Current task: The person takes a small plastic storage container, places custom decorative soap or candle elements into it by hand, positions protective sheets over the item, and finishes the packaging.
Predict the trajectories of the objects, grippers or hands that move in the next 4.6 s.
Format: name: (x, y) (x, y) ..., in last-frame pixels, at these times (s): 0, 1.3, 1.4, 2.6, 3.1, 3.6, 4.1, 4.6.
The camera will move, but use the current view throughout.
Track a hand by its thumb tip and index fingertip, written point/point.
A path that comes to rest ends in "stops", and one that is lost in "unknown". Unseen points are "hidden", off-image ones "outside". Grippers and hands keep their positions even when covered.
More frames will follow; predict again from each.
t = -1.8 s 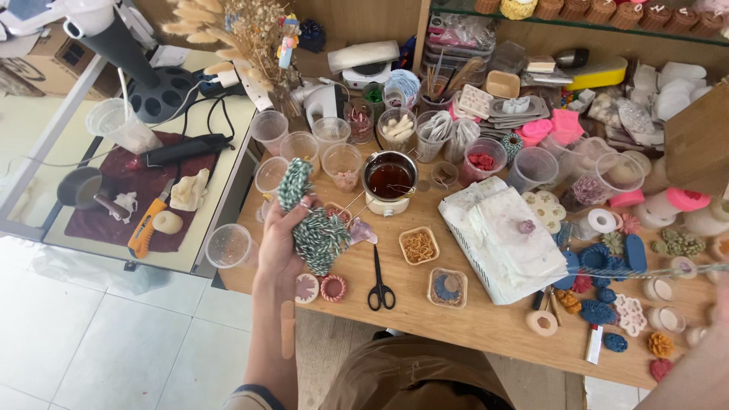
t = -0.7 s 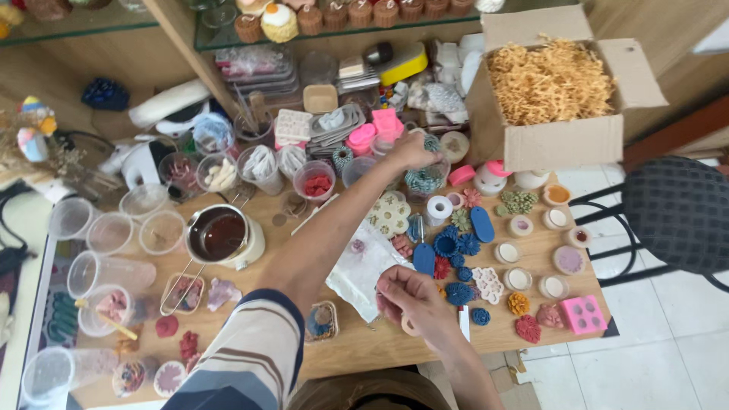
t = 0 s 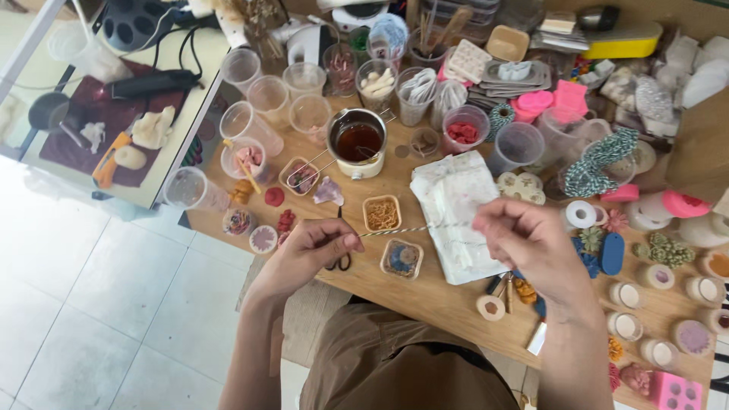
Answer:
piece of striped twine: (416, 229) (395, 230) (406, 208) (461, 137) (503, 112) (510, 131) (482, 140) (504, 154)
lidded container with blue flower candle: (401, 259) (396, 237) (407, 213) (455, 152) (527, 147) (505, 162) (478, 166) (500, 178)
left hand: (360, 242)/(363, 252) (370, 235)/(374, 239) (373, 212)/(373, 221) (400, 132)/(463, 132) (418, 150)/(444, 150) (431, 179)/(453, 114) (466, 210)/(467, 130) (467, 250)/(468, 134)
right hand: (482, 220)/(475, 224) (413, 233)/(420, 235) (431, 210)/(438, 211) (479, 226)/(524, 108) (510, 202)/(562, 83) (489, 213)/(539, 96) (537, 222)/(541, 114) (490, 238)/(536, 120)

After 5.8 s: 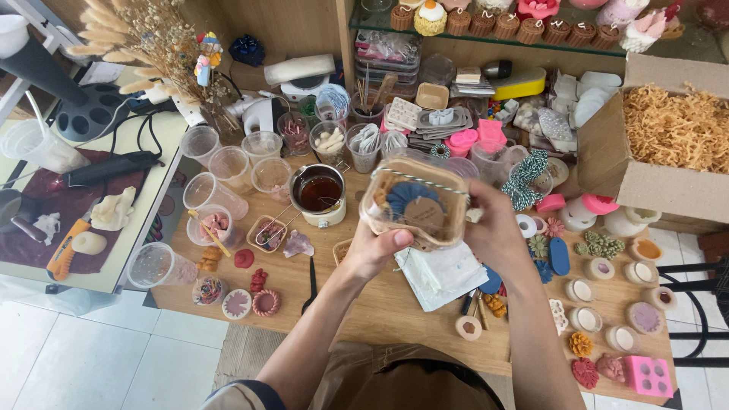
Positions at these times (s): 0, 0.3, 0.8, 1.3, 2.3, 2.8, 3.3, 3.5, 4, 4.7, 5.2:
piece of striped twine: (421, 181) (418, 183) (424, 222) (420, 226) (425, 278) (421, 273) (422, 289) (418, 269) (423, 265) stops
lidded container with blue flower candle: (416, 203) (415, 202) (419, 244) (410, 231) (420, 277) (417, 273) (417, 287) (411, 269) (419, 264) (427, 270) (432, 270)
white pack of wipes: (440, 271) (440, 271) (440, 271) (440, 271) (440, 271) (440, 271) (416, 241) (417, 246) (425, 258) stops
left hand: (408, 238)/(413, 183) (419, 249)/(401, 183) (397, 279)/(412, 199) (420, 274)/(388, 192) (426, 306)/(397, 253) (421, 300)/(404, 249) (418, 314)/(398, 262) (418, 295)/(392, 245) (422, 290)/(400, 243) (428, 299)/(409, 244) (390, 276)/(380, 254)
right hand: (442, 221)/(443, 203) (410, 245)/(413, 219) (475, 216)/(452, 217) (441, 230)/(448, 242) (467, 276)/(466, 271) (465, 294)/(463, 280) (433, 266)/(434, 246) (423, 241)/(424, 226) (437, 266)/(448, 256) (430, 267)/(432, 242) (436, 273)/(456, 259)

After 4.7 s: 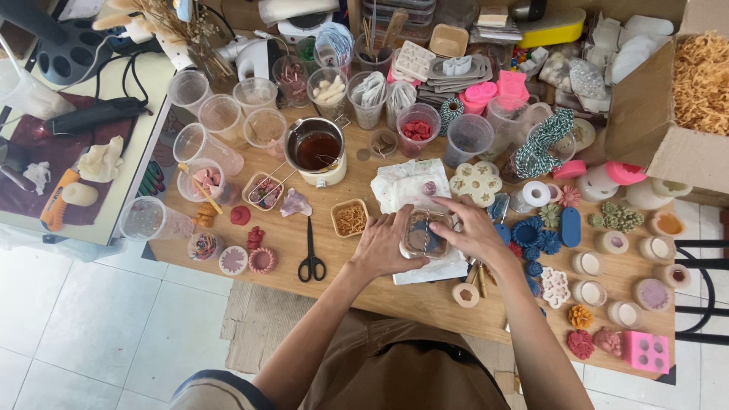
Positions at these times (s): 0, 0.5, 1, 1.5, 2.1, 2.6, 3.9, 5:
piece of striped twine: (426, 235) (425, 232) (435, 233) (454, 216) (439, 221) (447, 217) (449, 216) (435, 221)
lidded container with blue flower candle: (425, 233) (430, 233) (434, 237) (440, 239) stops
left hand: (423, 263)/(408, 205) (385, 237)/(377, 213) (415, 206)/(419, 215) (459, 235)/(463, 224) (440, 213)/(440, 215) (439, 221)/(439, 215) (440, 233)/(445, 229) (417, 231)/(411, 227)
right hand: (428, 231)/(433, 202) (434, 237)/(459, 221) (445, 233)/(469, 238) (464, 217)/(461, 207) (454, 231)/(449, 214) (457, 210)/(456, 212) (456, 203)/(448, 212) (480, 217)/(479, 211)

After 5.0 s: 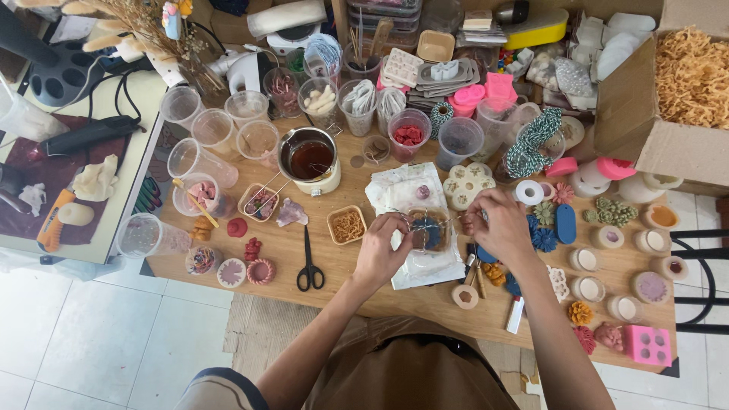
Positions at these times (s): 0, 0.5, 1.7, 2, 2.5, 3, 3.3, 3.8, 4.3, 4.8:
piece of striped twine: (428, 225) (433, 228) (413, 219) (418, 221) (429, 224) (427, 222) (428, 223) (429, 226) stops
left hand: (410, 236)/(405, 233) (412, 232)/(406, 227) (397, 214)/(397, 204) (402, 214)/(395, 205) (407, 226)/(414, 215) (410, 215)/(409, 207) (415, 222)/(419, 207) (420, 222)/(419, 215) (418, 224)/(417, 217) (428, 237)/(427, 233)
right hand: (473, 220)/(472, 214) (462, 214)/(461, 212) (452, 245)/(422, 220) (447, 247)/(426, 220) (453, 246)/(429, 225) (453, 241)/(437, 220) (455, 233)/(440, 218) (461, 238)/(433, 215) (456, 243)/(431, 221) (458, 247)/(435, 230)

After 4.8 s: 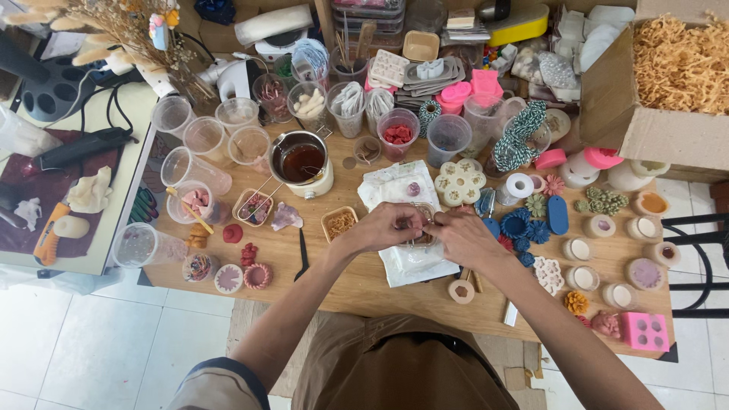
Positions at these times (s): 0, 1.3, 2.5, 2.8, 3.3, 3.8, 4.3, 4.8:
left hand: (416, 232)/(415, 228) (414, 226)/(416, 220) (411, 223)/(409, 222) (412, 219)/(409, 217) (406, 220)/(407, 217) (404, 228)/(403, 226) (405, 218)/(405, 210) (410, 220)/(413, 215)
right hand: (448, 242)/(424, 226) (419, 223)/(416, 215) (416, 224)/(419, 216) (420, 224)/(421, 218) (419, 214)/(418, 212) (428, 217)/(433, 217) (416, 234)/(423, 231) (414, 231)/(421, 227)

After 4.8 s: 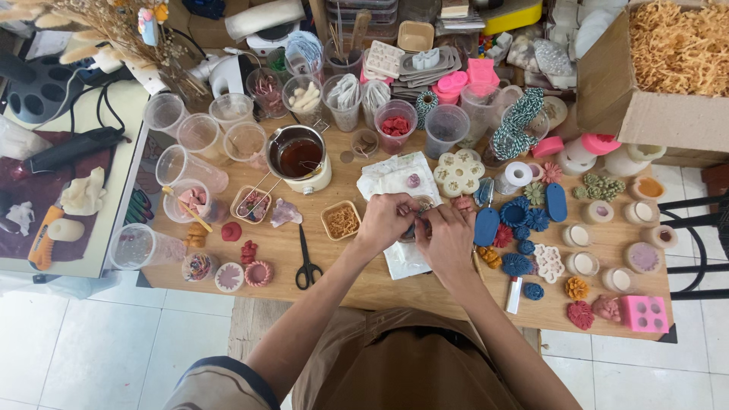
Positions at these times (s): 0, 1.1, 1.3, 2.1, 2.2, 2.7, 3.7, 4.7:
piece of striped twine: (417, 214) (417, 215) (417, 215) (405, 232) (377, 249) (345, 273) (349, 270) hidden
lidded container with blue flower candle: (416, 221) (420, 223) (418, 221) (402, 232) (374, 249) (342, 272) (352, 270) (352, 270)
small tray of shredded paper: (341, 220) (341, 220) (341, 220) (341, 220) (341, 220) (341, 220) (347, 220) (423, 219)
red flower candle: (502, 235) (502, 235) (502, 235) (502, 235) (502, 235) (502, 235) (502, 235) (517, 227)
left hand: (413, 213)/(416, 207) (406, 225)/(407, 222) (405, 231)/(404, 230) (316, 231)/(317, 222) (291, 233)/(293, 228) (273, 253)/(277, 248) (332, 219)/(328, 227) (401, 217)/(392, 222)
right hand: (417, 223)/(424, 220) (424, 209)/(421, 205) (424, 209)/(424, 206) (399, 264)/(406, 198) (375, 282)/(375, 217) (344, 293)/(343, 255) (507, 318)/(511, 319) (524, 226)/(525, 224)

